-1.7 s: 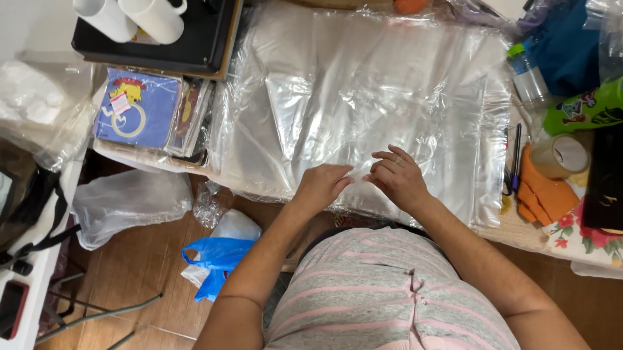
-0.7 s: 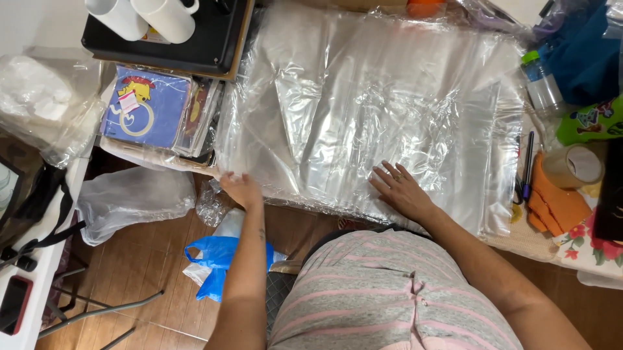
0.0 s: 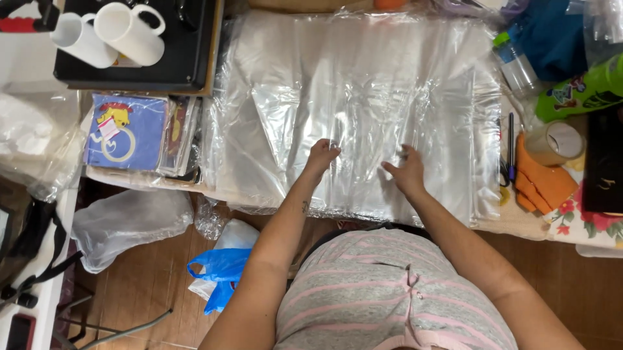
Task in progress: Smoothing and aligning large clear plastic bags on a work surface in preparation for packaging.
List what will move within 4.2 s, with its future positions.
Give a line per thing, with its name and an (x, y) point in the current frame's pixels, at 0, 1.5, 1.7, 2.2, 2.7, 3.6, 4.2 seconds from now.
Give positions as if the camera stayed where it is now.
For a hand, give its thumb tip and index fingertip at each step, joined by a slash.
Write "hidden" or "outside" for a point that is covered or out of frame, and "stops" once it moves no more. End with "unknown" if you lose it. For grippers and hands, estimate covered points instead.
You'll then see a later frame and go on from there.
left hand: (340, 149)/(335, 144) (394, 179)/(397, 146) (383, 168)/(385, 158) (363, 173)/(360, 165) (369, 172)/(363, 168) (245, 185)/(244, 184) (395, 142)/(382, 146)
right hand: (381, 164)/(403, 146) (423, 128)/(402, 142) (399, 140)/(409, 141) (414, 148)/(437, 131) (394, 150)/(419, 146) (442, 149)/(443, 151) (387, 162)/(390, 156)

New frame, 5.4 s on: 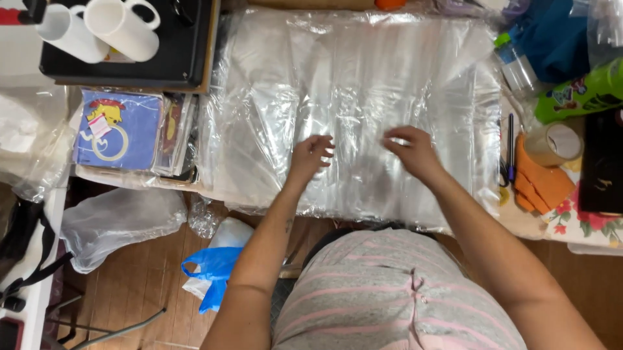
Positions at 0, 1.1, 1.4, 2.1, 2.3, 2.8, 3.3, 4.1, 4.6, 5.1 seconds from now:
large clear plastic bag: (352, 117) (350, 117) (350, 116) (353, 118) (356, 119) (357, 119) (358, 122) (345, 115) (347, 115) (339, 113)
left hand: (328, 139)/(330, 137) (225, 148)/(221, 142) (362, 147)/(347, 146) (330, 123)/(319, 118) (342, 147)/(323, 128) (295, 132)/(294, 132) (265, 167)/(262, 158) (237, 140)/(215, 122) (249, 101)/(248, 98) (231, 70)/(235, 81)
right hand: (382, 140)/(386, 135) (385, 165)/(420, 131) (396, 150)/(417, 129) (342, 171)/(342, 167) (331, 180)/(334, 163) (407, 157)/(409, 149) (298, 228)/(270, 197) (425, 157)/(438, 141) (456, 137)/(468, 122) (410, 135)/(406, 116)

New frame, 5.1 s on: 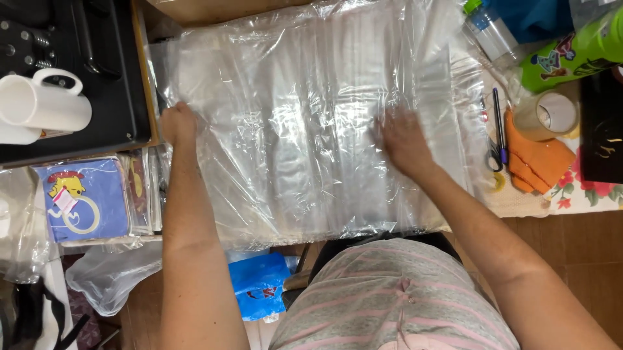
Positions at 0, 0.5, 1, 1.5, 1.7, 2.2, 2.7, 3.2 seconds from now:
large clear plastic bag: (307, 122) (311, 123) (323, 123) (323, 123) (323, 123) (323, 123) (321, 131) (314, 134)
left hand: (180, 106)/(188, 115) (259, 107)/(228, 85) (341, 134)/(322, 107) (359, 140)/(326, 113) (358, 140)/(326, 113) (350, 168)/(327, 137) (340, 186)/(326, 161) (339, 185)/(327, 160)
right hand: (384, 136)/(375, 117) (419, 126)/(449, 101) (454, 119)/(496, 101) (463, 181)/(499, 173) (469, 194)/(496, 185) (483, 199)/(500, 180) (460, 182)/(468, 197) (449, 158)/(456, 156)

